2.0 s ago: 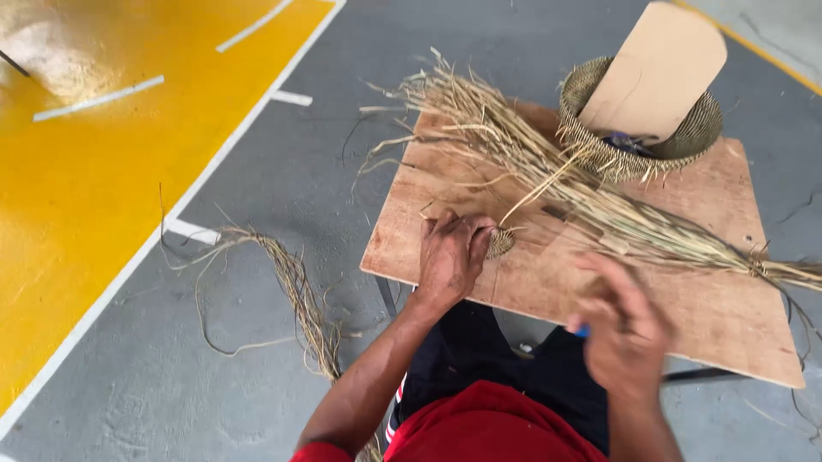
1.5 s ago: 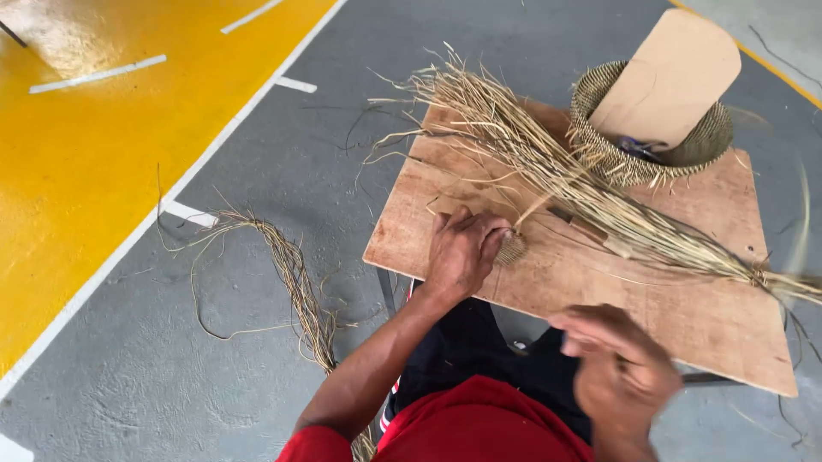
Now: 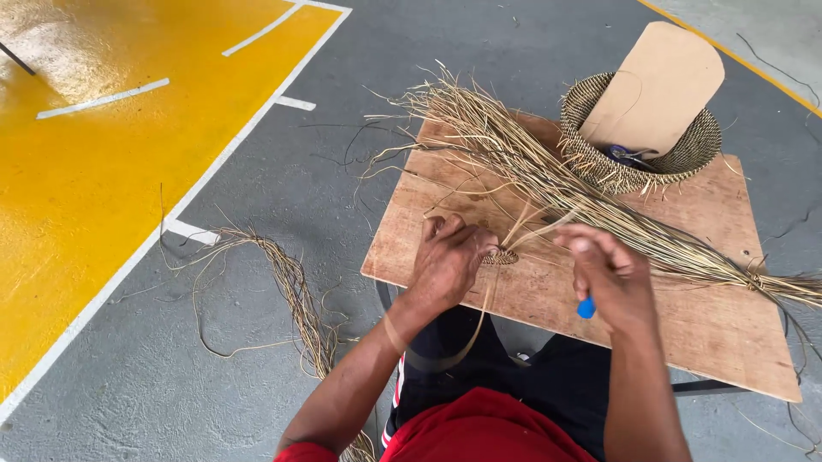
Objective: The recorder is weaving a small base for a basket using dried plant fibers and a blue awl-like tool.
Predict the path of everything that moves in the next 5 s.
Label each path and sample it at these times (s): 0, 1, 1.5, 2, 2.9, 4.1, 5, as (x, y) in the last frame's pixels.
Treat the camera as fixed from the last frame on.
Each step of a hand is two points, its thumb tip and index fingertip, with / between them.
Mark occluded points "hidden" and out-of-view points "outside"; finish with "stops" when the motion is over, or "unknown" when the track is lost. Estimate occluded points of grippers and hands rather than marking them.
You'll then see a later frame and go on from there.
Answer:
blue-handled awl: (590, 300) (544, 264) (537, 275) (549, 247) hidden hidden hidden
long dried weaving strand: (546, 228) (534, 219) (543, 239) (548, 216) (466, 314) (452, 356) (542, 223)
left hand: (494, 250)/(493, 243) (489, 246)/(492, 237) (491, 242)/(497, 232) (495, 250)/(509, 238) (495, 260)/(521, 244) (491, 249)/(510, 239) (486, 259)/(493, 251)
right hand: (579, 245)/(562, 238) (509, 253)/(512, 248) (510, 260)/(514, 253) (522, 234)/(524, 235) (482, 324)/(475, 319) (460, 357)/(452, 351) (516, 239)/(512, 237)

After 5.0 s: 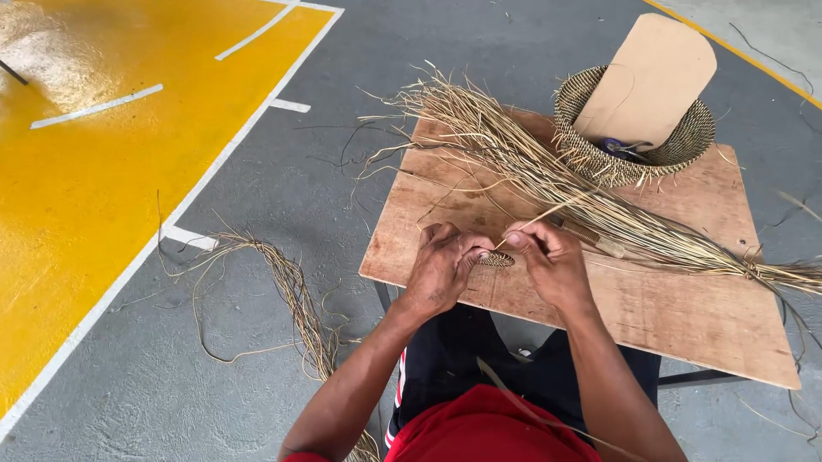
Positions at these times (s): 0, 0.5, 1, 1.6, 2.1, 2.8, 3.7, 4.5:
small woven basket base: (495, 259) (493, 259) (492, 260) (490, 249) (489, 259) (509, 277) (501, 266) (498, 268)
blue-handled awl: hidden (544, 287) (545, 294) (512, 327) (490, 301) (517, 323) (544, 268) (547, 265)
long dried weaving strand: (539, 218) (551, 215) (561, 217) (525, 279) (527, 241) (557, 262) (559, 216) (569, 217)
left hand: (484, 256)/(490, 248) (483, 256)/(487, 250) (484, 262)/(486, 248) (483, 253)/(477, 241) (481, 264)/(477, 250) (509, 308)/(512, 286) (493, 279)/(493, 265) (490, 278)/(488, 263)
right hand: (513, 235)/(509, 234) (521, 231)/(516, 235) (514, 246)/(510, 253) (484, 329)/(486, 343) (469, 301)/(477, 317) (492, 320)/(493, 325) (513, 255)/(517, 265) (513, 254)/(513, 267)

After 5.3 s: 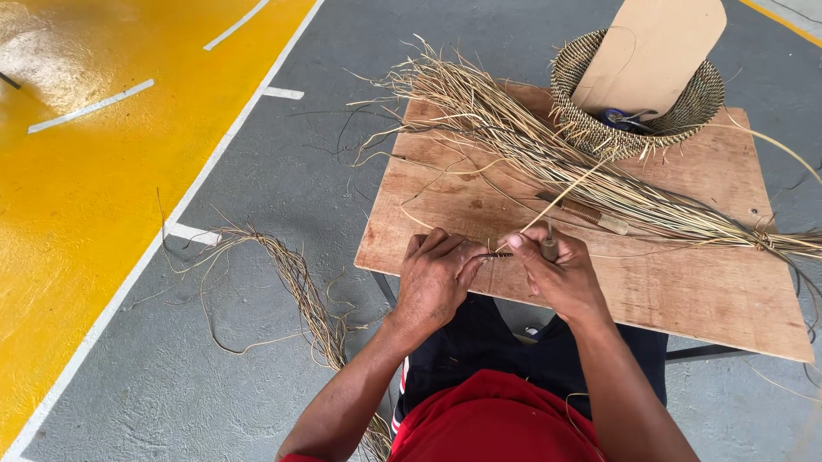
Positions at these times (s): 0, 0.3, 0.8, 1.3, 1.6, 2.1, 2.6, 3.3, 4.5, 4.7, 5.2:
small woven basket base: (493, 255) (487, 249) (478, 242) (488, 245) (492, 244) (488, 247) (490, 247) (493, 248) (491, 250) (488, 245) (490, 240)
blue-handled awl: (548, 249) (530, 244) (528, 244) (528, 229) (534, 225) (525, 267) (538, 258) (557, 245) (547, 237) (553, 251) (592, 318)
long dried weaving strand: (559, 199) (543, 193) (520, 192) (541, 183) (545, 180) (530, 197) (618, 293) (575, 238) (543, 224) (517, 214) (513, 192)
left hand: (484, 264)/(482, 249) (479, 256)/(479, 243) (470, 232)/(476, 224) (478, 237)/(485, 229) (482, 238)/(492, 226) (485, 237)/(486, 230) (485, 243)/(491, 229) (480, 247)/(490, 236) (479, 250)/(486, 238) (481, 243)/(482, 232) (482, 240)/(482, 230)
right hand: (511, 243)/(505, 249) (503, 239)/(501, 240) (492, 243)/(495, 236) (493, 240)/(496, 231) (501, 227)/(504, 225) (506, 245)/(506, 237) (701, 277)/(708, 276) (519, 230)/(522, 221) (510, 231)/(507, 230) (513, 235)/(518, 219) (556, 295)/(555, 284)

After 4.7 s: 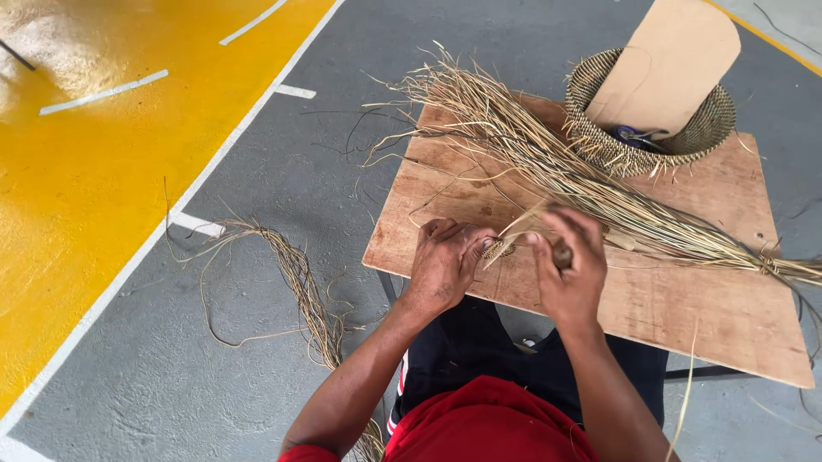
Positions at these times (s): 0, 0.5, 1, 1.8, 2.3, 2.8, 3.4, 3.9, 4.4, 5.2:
blue-handled awl: (561, 257) (599, 323) (549, 316) (634, 352) (716, 386) (540, 301) (544, 303) (579, 339) (654, 379) (727, 401)
long dried weaving strand: (527, 218) (526, 196) (525, 208) (598, 346) (598, 362) (539, 263) (604, 322) (623, 367) (607, 337) (601, 320)
right hand: (522, 239)/(528, 223) (564, 299)/(563, 288) (523, 288)/(517, 276) (680, 442)/(669, 401) (652, 382)/(657, 334) (507, 281)/(508, 257) (509, 277)/(510, 268) (529, 305)/(532, 297) (627, 339)/(630, 336) (699, 374)/(697, 346)

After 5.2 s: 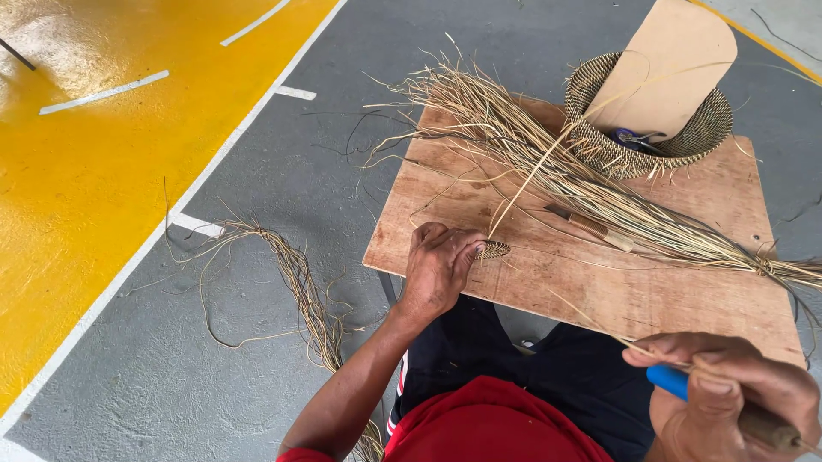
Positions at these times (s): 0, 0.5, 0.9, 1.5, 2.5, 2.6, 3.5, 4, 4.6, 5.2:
blue-handled awl: (719, 404) (513, 286) (572, 345) (569, 289) (709, 288) (691, 283) (573, 254) (565, 258) (555, 266) (668, 339)
long dried weaving strand: (597, 323) (525, 247) (527, 248) (511, 242) (596, 240) (597, 252) (562, 219) (561, 221) (535, 198) (528, 197)
left hand: (483, 250)/(481, 239) (476, 242)/(484, 228) (482, 240)/(482, 230) (492, 252)/(496, 238) (489, 250)/(500, 236) (488, 250)/(499, 235) (489, 255)/(496, 241) (492, 258)/(496, 244) (489, 247)/(489, 234) (489, 240)/(488, 235)
right hand: (692, 377)/(690, 349) (489, 272)/(495, 256) (548, 320)/(545, 303) (551, 266)/(531, 248) (676, 236)/(688, 238) (713, 241)/(716, 246) (547, 223)/(548, 220) (543, 225)/(542, 223) (523, 248)/(525, 231) (602, 301)/(611, 269)

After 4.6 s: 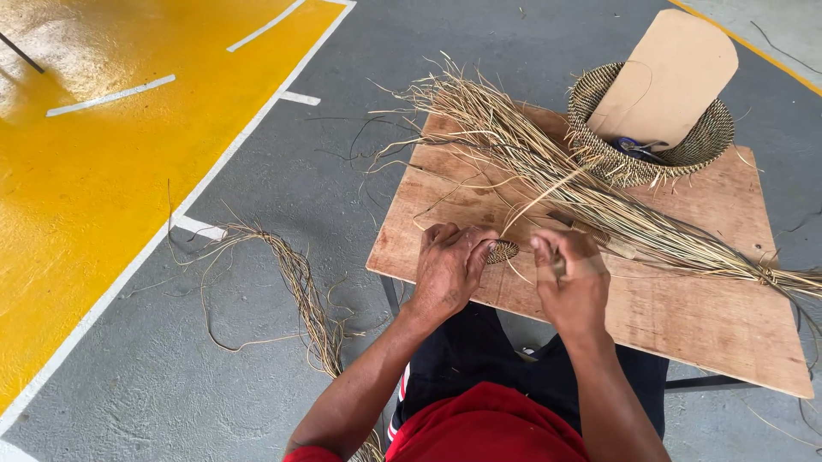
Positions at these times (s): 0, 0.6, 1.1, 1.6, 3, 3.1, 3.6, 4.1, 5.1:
blue-handled awl: (560, 267) (674, 338) (569, 298) (603, 328) (636, 294) (573, 298) (548, 231) (551, 241) (652, 309)
long dried weaving strand: (539, 199) (533, 198) (616, 254) (664, 290) (605, 241) (575, 267) (555, 188) (541, 193) (485, 377)
left hand: (494, 248)/(494, 235) (494, 241)/(493, 236) (499, 246)/(500, 235) (485, 246)/(484, 237) (478, 252)/(495, 236) (481, 251)/(496, 236) (491, 251)/(501, 234) (486, 252)/(509, 234) (497, 254)/(520, 236)
right hand: (527, 249)/(529, 232) (608, 302)/(617, 269) (539, 278)/(530, 260) (567, 301)/(566, 291) (636, 272)/(625, 246) (546, 279)/(546, 259) (521, 220)/(516, 213) (519, 228)/(520, 217) (593, 276)/(601, 252)

